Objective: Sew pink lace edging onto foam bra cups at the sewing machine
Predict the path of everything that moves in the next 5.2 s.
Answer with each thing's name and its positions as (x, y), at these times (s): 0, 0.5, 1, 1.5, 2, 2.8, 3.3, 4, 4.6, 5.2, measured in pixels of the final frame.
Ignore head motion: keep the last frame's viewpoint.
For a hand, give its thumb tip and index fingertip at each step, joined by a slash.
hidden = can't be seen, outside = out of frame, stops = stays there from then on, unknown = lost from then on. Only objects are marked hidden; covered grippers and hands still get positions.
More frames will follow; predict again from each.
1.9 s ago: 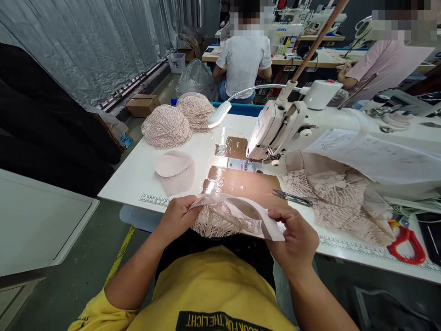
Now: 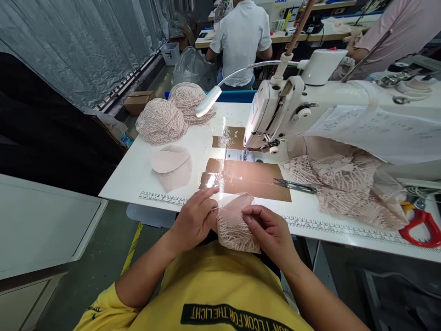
pink lace-covered foam bra cup: (237, 222) (225, 224) (231, 219) (236, 211) (223, 226) (232, 215) (236, 209) (214, 167) (222, 159) (224, 157)
left hand: (220, 215)/(226, 215) (214, 199)/(216, 203) (196, 192)/(215, 199) (222, 244)/(219, 246) (223, 229)/(224, 215) (229, 204)/(227, 209) (236, 192)/(231, 201) (208, 152)/(204, 159) (247, 172)/(242, 178) (242, 162)/(248, 161)
right hand: (244, 216)/(241, 214) (242, 234)/(233, 235) (255, 211)/(250, 216) (261, 195)/(260, 200) (227, 222)/(230, 224) (233, 201)/(236, 207) (239, 192)/(238, 195) (261, 173)/(258, 173) (252, 173)/(244, 175) (254, 168)/(244, 163)

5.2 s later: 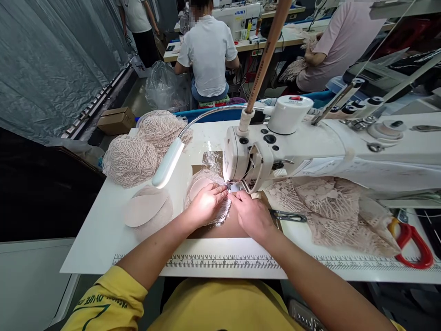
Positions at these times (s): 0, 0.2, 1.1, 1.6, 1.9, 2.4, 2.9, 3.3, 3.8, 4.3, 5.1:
pink lace-covered foam bra cup: (205, 193) (205, 192) (205, 197) (203, 217) (199, 219) (199, 220) (202, 218) (200, 219) (208, 224) (213, 234) (220, 222)
pink foam bra cup with sheer lace: (148, 211) (148, 211) (148, 211) (148, 211) (150, 213) (153, 215) (150, 218) (147, 220) (163, 229) (174, 243) (174, 247)
left hand: (225, 199)/(231, 194) (225, 198)/(232, 192) (216, 203)/(223, 191) (175, 230)/(179, 213) (152, 228)/(153, 220) (146, 237)/(153, 232) (135, 244)/(143, 245) (128, 242)/(133, 232) (146, 219)/(146, 219) (168, 221)/(171, 211) (168, 219)/(171, 208)
right hand: (239, 202)/(228, 195) (239, 202)/(228, 195) (243, 204)/(228, 196) (237, 210)/(226, 207) (226, 223)/(218, 217) (232, 220)/(217, 218) (235, 217)/(219, 213) (232, 220)/(216, 217) (230, 235)/(221, 242) (230, 232)/(226, 232) (208, 277)/(191, 253)

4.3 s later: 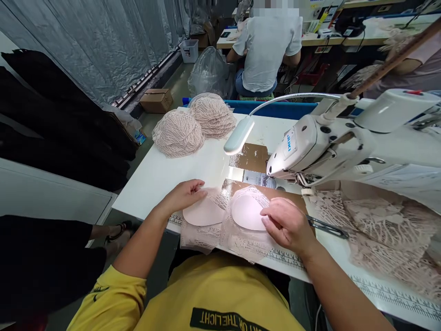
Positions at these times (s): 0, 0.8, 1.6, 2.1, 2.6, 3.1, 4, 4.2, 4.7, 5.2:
pink lace-covered foam bra cup: (247, 217) (255, 208) (256, 208) (250, 216) (241, 224) (236, 235) (236, 227) (239, 217) (244, 212) (246, 208)
pink foam bra cup with sheer lace: (203, 215) (205, 217) (207, 218) (207, 217) (198, 199) (222, 193) (205, 180) (197, 186) (203, 208) (208, 204)
left hand: (206, 193)/(206, 187) (208, 191)/(209, 183) (208, 196)/(203, 194) (194, 207)/(191, 200) (195, 184)/(194, 181) (220, 179)/(225, 166) (199, 166)/(198, 156) (194, 171)/(193, 161) (205, 187)/(205, 176) (205, 214)/(211, 207)
right hand: (265, 220)/(261, 219) (234, 252)/(220, 227) (235, 251)/(221, 227) (268, 217)/(260, 210) (256, 218)/(251, 216) (253, 220)/(251, 224) (257, 219)/(253, 221) (259, 213)/(255, 212) (258, 209)/(255, 205) (261, 227)/(247, 220)

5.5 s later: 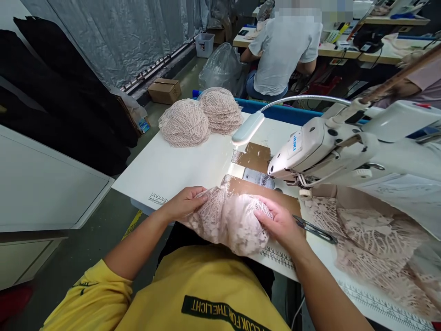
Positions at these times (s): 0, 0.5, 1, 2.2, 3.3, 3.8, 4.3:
pink foam bra cup with sheer lace: (208, 213) (208, 217) (188, 218) (170, 159) (160, 160) stops
pink lace-covered foam bra cup: hidden hidden hidden hidden (229, 240) (214, 234) (213, 245)
pink foam bra cup with bunched lace: hidden hidden hidden hidden (223, 190) (200, 176) (210, 184)
black metal thread snips: (316, 231) (316, 231) (316, 231) (316, 231) (309, 226) (281, 228) (237, 224)
left hand: (210, 199)/(212, 201) (217, 205)/(220, 197) (195, 197)/(202, 195) (176, 172)/(179, 166) (234, 220)/(238, 224) (235, 230)/(238, 202) (231, 253)/(240, 227)
right hand: (256, 210)/(251, 198) (255, 208)/(253, 193) (258, 210)/(256, 191) (370, 215)/(362, 214) (318, 237)/(306, 224) (284, 232)/(269, 218) (240, 228)/(227, 219)

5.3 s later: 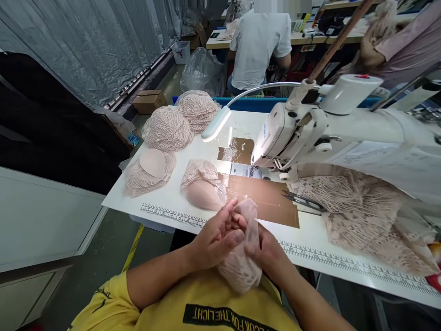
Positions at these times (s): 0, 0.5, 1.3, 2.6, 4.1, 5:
pink lace-covered foam bra cup: (241, 250) (233, 230) (254, 245) hidden (256, 268) (256, 283)
left hand: (239, 230)/(237, 197) (229, 211)/(228, 215) (236, 230)/(233, 236) (201, 199)/(199, 189) (246, 279)/(251, 236) (241, 280)/(248, 232)
right hand: (245, 243)/(232, 216) (243, 222)/(234, 205) (264, 227)/(247, 217) unknown

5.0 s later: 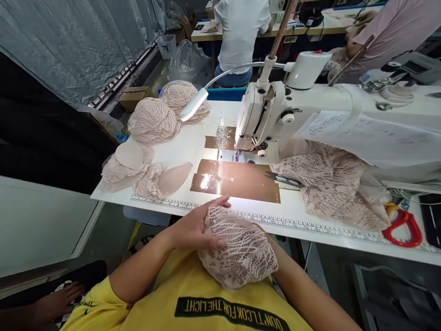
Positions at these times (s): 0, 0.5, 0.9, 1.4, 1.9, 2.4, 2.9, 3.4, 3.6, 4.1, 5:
pink lace-covered foam bra cup: (238, 248) (230, 215) (227, 203) (229, 188) (222, 205) (219, 207) (220, 212) (222, 211) (222, 211) (225, 212) (230, 210)
left hand: (223, 245)/(231, 207) (220, 201)/(222, 204) (209, 178)/(218, 190) (226, 211)/(228, 201) (219, 206)/(221, 193) (213, 207)/(217, 189) (204, 208)/(196, 205) (220, 210)/(219, 206) (219, 205)/(217, 207) (221, 197)/(213, 209) (237, 197)/(229, 202)
right hand: (232, 225)/(230, 230) (238, 201)/(236, 187) (245, 194)/(245, 206) (246, 186)/(246, 192) (227, 202)/(219, 195) (224, 196)/(225, 202) (226, 200)/(229, 206) (225, 198)/(227, 205) (224, 198)/(225, 204) (224, 198)/(224, 203) (238, 191)/(240, 199)

